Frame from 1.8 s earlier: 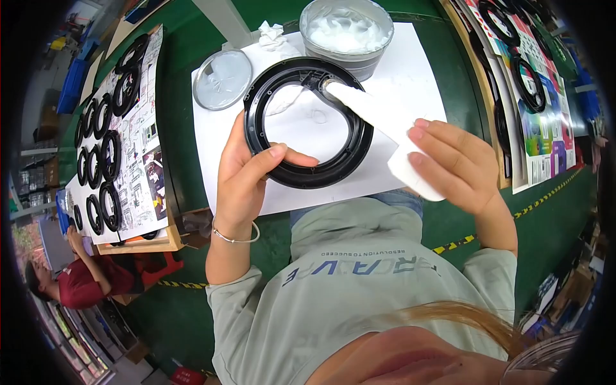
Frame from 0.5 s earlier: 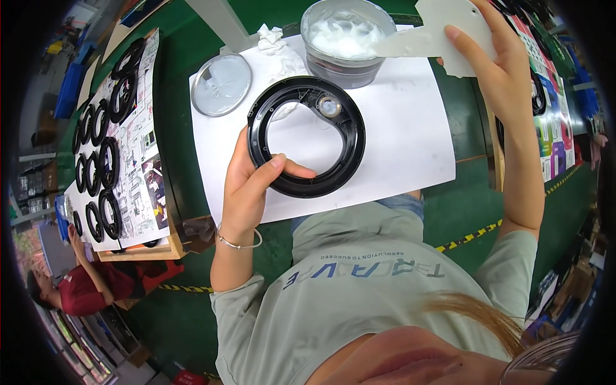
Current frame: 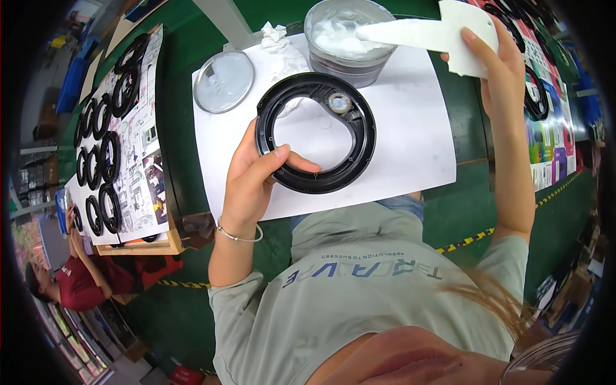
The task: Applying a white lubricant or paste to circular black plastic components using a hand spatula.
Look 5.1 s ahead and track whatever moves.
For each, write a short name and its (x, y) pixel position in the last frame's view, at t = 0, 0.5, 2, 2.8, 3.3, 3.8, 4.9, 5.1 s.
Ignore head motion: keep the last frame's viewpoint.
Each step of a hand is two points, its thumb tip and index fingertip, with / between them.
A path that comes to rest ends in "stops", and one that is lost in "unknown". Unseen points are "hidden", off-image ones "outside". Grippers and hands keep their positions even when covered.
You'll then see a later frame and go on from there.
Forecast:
white plastic spatula: (438, 36) (421, 126) (467, 88) (452, 116) (422, 134) (410, 139) (421, 124) (422, 120)
black plastic ring: (316, 133) (332, 130) (309, 125) (325, 125) (320, 126) (316, 125) (312, 119) (311, 119)
left hand: (285, 144)/(287, 109) (290, 137)/(301, 103) (278, 143)/(279, 104) (301, 144)/(295, 102) (301, 153)/(290, 104) (301, 155)/(284, 102) (301, 154)/(278, 101) (301, 155)/(278, 103)
right hand: (468, 35)/(464, 13) (457, 139)/(463, 141) (484, 111)/(487, 92) (486, 136)/(491, 116) (451, 153)/(451, 142) (436, 165)/(437, 145) (453, 144)/(450, 130) (449, 135)/(451, 118)

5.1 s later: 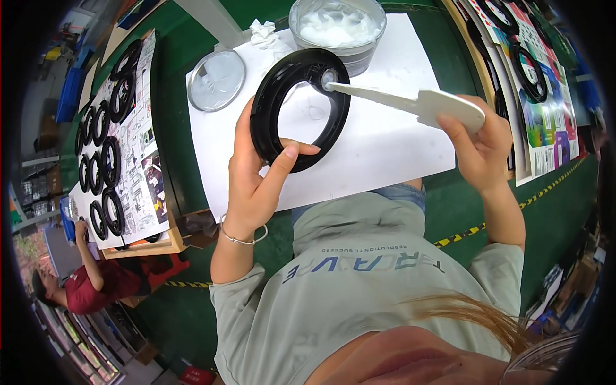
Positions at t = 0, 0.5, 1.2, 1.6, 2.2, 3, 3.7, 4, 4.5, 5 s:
white plastic spatula: (414, 105) (416, 78) (392, 127) (377, 125) (405, 114) (383, 123) (386, 128) (387, 131) (386, 124) (389, 121)
left hand: (292, 147)/(267, 97) (286, 141)/(267, 95) (277, 136)/(279, 97) (282, 134)/(275, 95) (285, 135)/(271, 92) stops
right hand: (443, 118)/(444, 101) (448, 89)/(435, 74) (420, 154)/(424, 142) (412, 156)/(407, 143) (433, 140)/(434, 123) (419, 152)/(414, 137) unknown

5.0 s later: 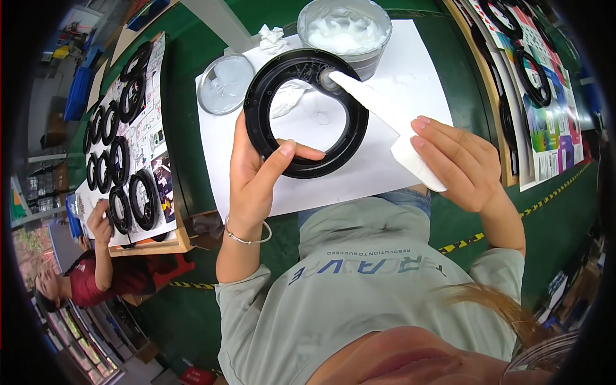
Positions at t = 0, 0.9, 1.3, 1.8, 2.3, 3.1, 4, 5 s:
white plastic spatula: (394, 126) (437, 64) (422, 89) (448, 86) (409, 119) (408, 120) (444, 41) (461, 42)
black plastic ring: (306, 114) (301, 113) (296, 114) (307, 114) (309, 114) (305, 109) (306, 120) (319, 120)
left hand: (289, 144)/(272, 95) (286, 146)/(265, 98) (282, 148)/(261, 103) (289, 148)/(269, 100) (290, 150)/(271, 99) (302, 148)/(268, 104) (288, 158)/(269, 108) (299, 158)/(286, 105)
right hand: (429, 155)/(424, 137) (460, 90)/(465, 73) (449, 117)/(438, 102) (477, 108)/(477, 89) (445, 139)/(436, 123) (433, 143)/(432, 127) (478, 62)/(473, 42) (481, 67)/(481, 48)

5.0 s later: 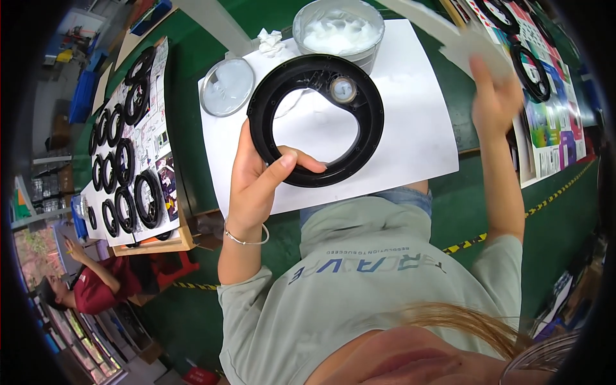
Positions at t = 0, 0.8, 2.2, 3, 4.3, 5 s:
white plastic spatula: (450, 37) outside outside outside outside outside
black plastic ring: (316, 120) (500, 71) (507, 67) (501, 69) (511, 67) (527, 68)
black plastic ring: (530, 72) (530, 72) (530, 72) (538, 43) (533, 24) (533, 24)
left hand: (292, 156)/(280, 106) (528, 69)/(518, 55) (518, 89)/(522, 76) (541, 56)/(539, 52) (514, 80)/(522, 73) (422, 141)/(431, 121)
right hand: (472, 60)/(471, 42) (418, 7)/outside (414, 4)/outside (425, 7)/(407, 7) (422, 8)/outside (433, 11)/(423, 5)

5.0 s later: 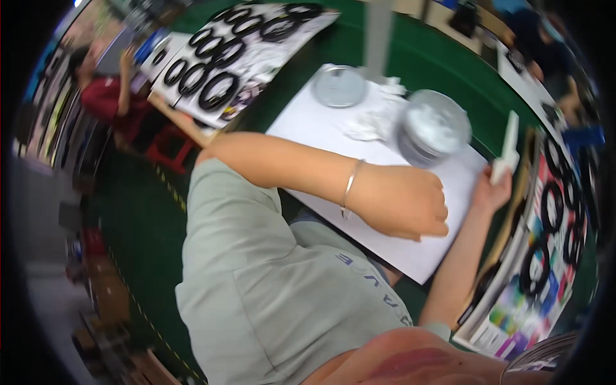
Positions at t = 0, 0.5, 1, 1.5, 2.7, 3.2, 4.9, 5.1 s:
white plastic spatula: (507, 152) (520, 159) (484, 123) (464, 126) (393, 198) (424, 188) (446, 186) (470, 200)
black plastic ring: (219, 91) (218, 98) (225, 95) (295, 122) (356, 127) (357, 125) (344, 109) (350, 112)
left hand: (414, 231)/(431, 226) (207, 98)/(198, 94) (198, 100)/(208, 92) (267, 135)/(272, 124) (338, 137)/(345, 131) (340, 145)/(341, 131) (328, 134)/(326, 120) (335, 139)/(333, 124)
right hand: (506, 168)/(503, 159) (519, 178)/(517, 168) (505, 109)/(510, 107) (484, 114)/(485, 113) (410, 233)/(401, 225) (441, 218)/(442, 200) (459, 222)/(458, 202) (472, 235)/(479, 219)

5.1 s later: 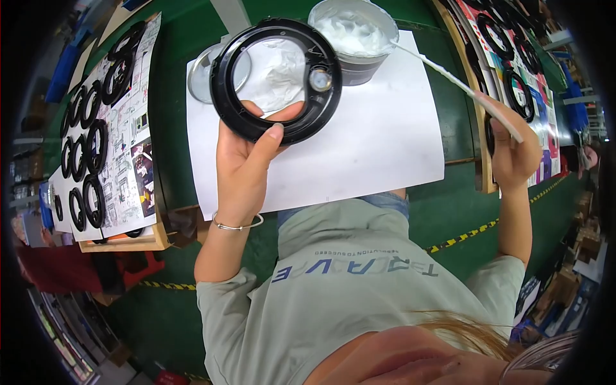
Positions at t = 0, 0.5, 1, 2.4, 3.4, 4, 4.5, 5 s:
white plastic spatula: (464, 89) (427, 101) (425, 100) (446, 90) (417, 105) (424, 119) (425, 83) (437, 72)
black plastic ring: (275, 82) (284, 82) (286, 81) (254, 86) (283, 83) (279, 79) (228, 102) (243, 103)
left hand: (278, 126)/(261, 110) (288, 135)/(269, 116) (291, 140)/(275, 117) (257, 131)/(240, 114) (289, 140)/(272, 116) (285, 136)/(266, 113) (232, 145)/(215, 131) (245, 147)/(228, 133)
right hand: (488, 123)/(486, 104) (462, 120)/(465, 98) (461, 120)/(467, 101) (480, 118)/(472, 100) (457, 129)/(457, 112) (477, 143)/(461, 120) (453, 112)/(445, 98) (467, 85)/(453, 75)

